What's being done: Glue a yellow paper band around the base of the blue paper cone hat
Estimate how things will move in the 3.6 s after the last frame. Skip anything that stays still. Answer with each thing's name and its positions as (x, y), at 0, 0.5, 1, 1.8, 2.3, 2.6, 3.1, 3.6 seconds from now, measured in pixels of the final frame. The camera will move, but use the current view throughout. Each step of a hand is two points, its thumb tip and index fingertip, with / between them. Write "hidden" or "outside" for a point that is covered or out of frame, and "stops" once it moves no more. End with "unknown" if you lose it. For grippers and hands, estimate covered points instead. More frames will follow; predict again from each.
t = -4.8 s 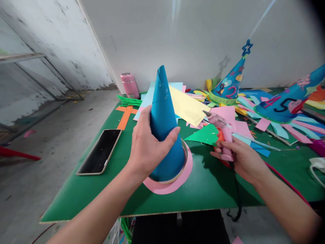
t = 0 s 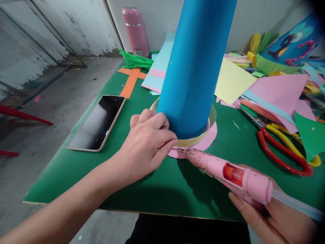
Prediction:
blue paper cone hat with pink brim: (194, 75) (194, 73) (194, 71) (198, 69) (199, 69) (198, 67) (197, 65) (197, 64)
pink hot glue gun: hidden hidden hidden (226, 174) (229, 175) (234, 175) (239, 175) (247, 175)

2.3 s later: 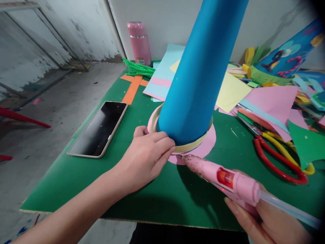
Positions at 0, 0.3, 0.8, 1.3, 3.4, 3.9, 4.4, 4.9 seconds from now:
pink hot glue gun: (229, 182) (233, 183) (238, 183) (246, 183) (281, 141) stops
left hand: (172, 148)/(171, 154) (172, 148)/(172, 153) (172, 148)/(172, 153) (172, 148)/(171, 153) (179, 149)/(178, 154) (181, 149)/(180, 153) (175, 149)/(175, 151) (175, 149)/(175, 152)
right hand: (229, 197)/(211, 177) (234, 201)/(215, 183) (238, 193)/(225, 182) (243, 192)/(237, 181) (256, 163)/(255, 144) (198, 149)/(189, 147) (199, 146)/(190, 147) (203, 145)/(195, 142)

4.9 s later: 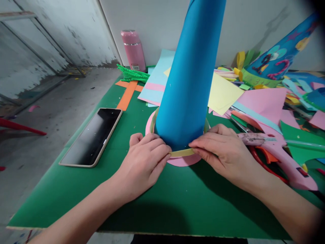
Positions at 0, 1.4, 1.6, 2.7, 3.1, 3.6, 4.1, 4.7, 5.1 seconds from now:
blue paper cone hat with pink brim: (189, 85) (191, 87) (191, 87) (192, 89) (193, 89) (193, 89) (191, 87) (184, 91) (190, 93)
yellow paper band: (180, 153) (181, 155) (181, 155) (173, 156) (173, 156) (173, 156) (178, 158) (172, 162) (161, 164)
left hand: (169, 156)/(169, 158) (171, 157)/(171, 159) (170, 156)/(172, 157) (192, 201)/(191, 174) (192, 202)/(191, 175) (191, 201)/(191, 175) (194, 200)/(190, 172) (166, 197)/(164, 174) (165, 209)/(165, 176)
right hand: (196, 151)/(189, 147) (196, 154)/(190, 151) (197, 154)/(190, 152) (188, 158)/(180, 157) (188, 157)/(180, 157) (189, 157)/(179, 156) (215, 151)/(203, 139) (198, 184)/(190, 170) (165, 170)/(167, 166)

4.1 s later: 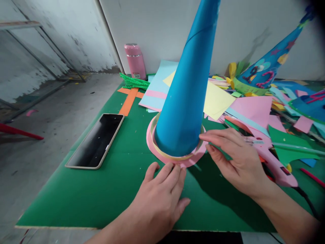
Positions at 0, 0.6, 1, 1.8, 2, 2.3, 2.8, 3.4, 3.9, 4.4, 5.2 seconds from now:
blue paper cone hat with pink brim: (186, 96) (181, 100) (186, 102) (185, 105) (186, 104) (185, 102) (184, 99) (179, 103) (178, 106) (177, 106) (177, 109)
yellow paper band: (176, 159) (171, 164) (161, 165) (158, 165) (159, 164) (160, 165) (165, 165) (167, 164) (165, 164) (165, 164) (169, 165)
left hand: (190, 197)/(187, 172) (165, 195)/(164, 174) (165, 205)/(165, 176) (164, 207)/(165, 176) (164, 206)/(164, 176) (148, 176)/(151, 166) (155, 163)/(151, 173) (154, 161)/(150, 172) (151, 159)/(149, 167) (150, 159)/(147, 169) (159, 164)/(156, 174)
right hand: (208, 152)/(197, 142) (194, 183)/(187, 170) (164, 169)/(166, 166) (163, 166)/(167, 169) (163, 166)/(167, 168) (164, 165)/(168, 169) (169, 167)/(169, 166) (184, 163)/(179, 166) (184, 162)/(178, 165) (183, 162)/(181, 167) (186, 162)/(183, 164)

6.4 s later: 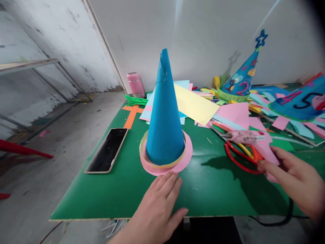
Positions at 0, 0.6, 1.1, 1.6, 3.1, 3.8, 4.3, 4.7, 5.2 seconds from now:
blue paper cone hat with pink brim: (165, 123) (164, 124) (175, 117) (178, 115) (179, 111) stops
yellow paper band: (162, 166) (162, 168) (168, 166) (174, 164) (180, 160) (175, 161) stops
pink hot glue gun: (259, 141) (249, 151) (239, 171) (220, 183) hidden (210, 185) (201, 184) (198, 187) (190, 188)
left hand: (183, 210)/(183, 181) (205, 211)/(194, 174) (172, 186)/(176, 179) (169, 165)/(168, 168) (178, 164)/(177, 165) (167, 161)/(168, 167) (165, 161)/(165, 169) stops
right hand: (255, 160)/(258, 150) (251, 171)/(246, 160) (239, 199)/(232, 174) (222, 214)/(220, 182) unknown

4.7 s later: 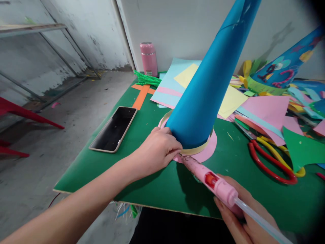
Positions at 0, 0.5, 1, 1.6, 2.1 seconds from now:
pink hot glue gun: (214, 184) (206, 185) (206, 185) (206, 184) (209, 185)
right hand: (222, 201)/(214, 180) (218, 199)/(206, 180) (217, 199)/(205, 183) (216, 197)/(206, 183) (220, 199)/(211, 190)

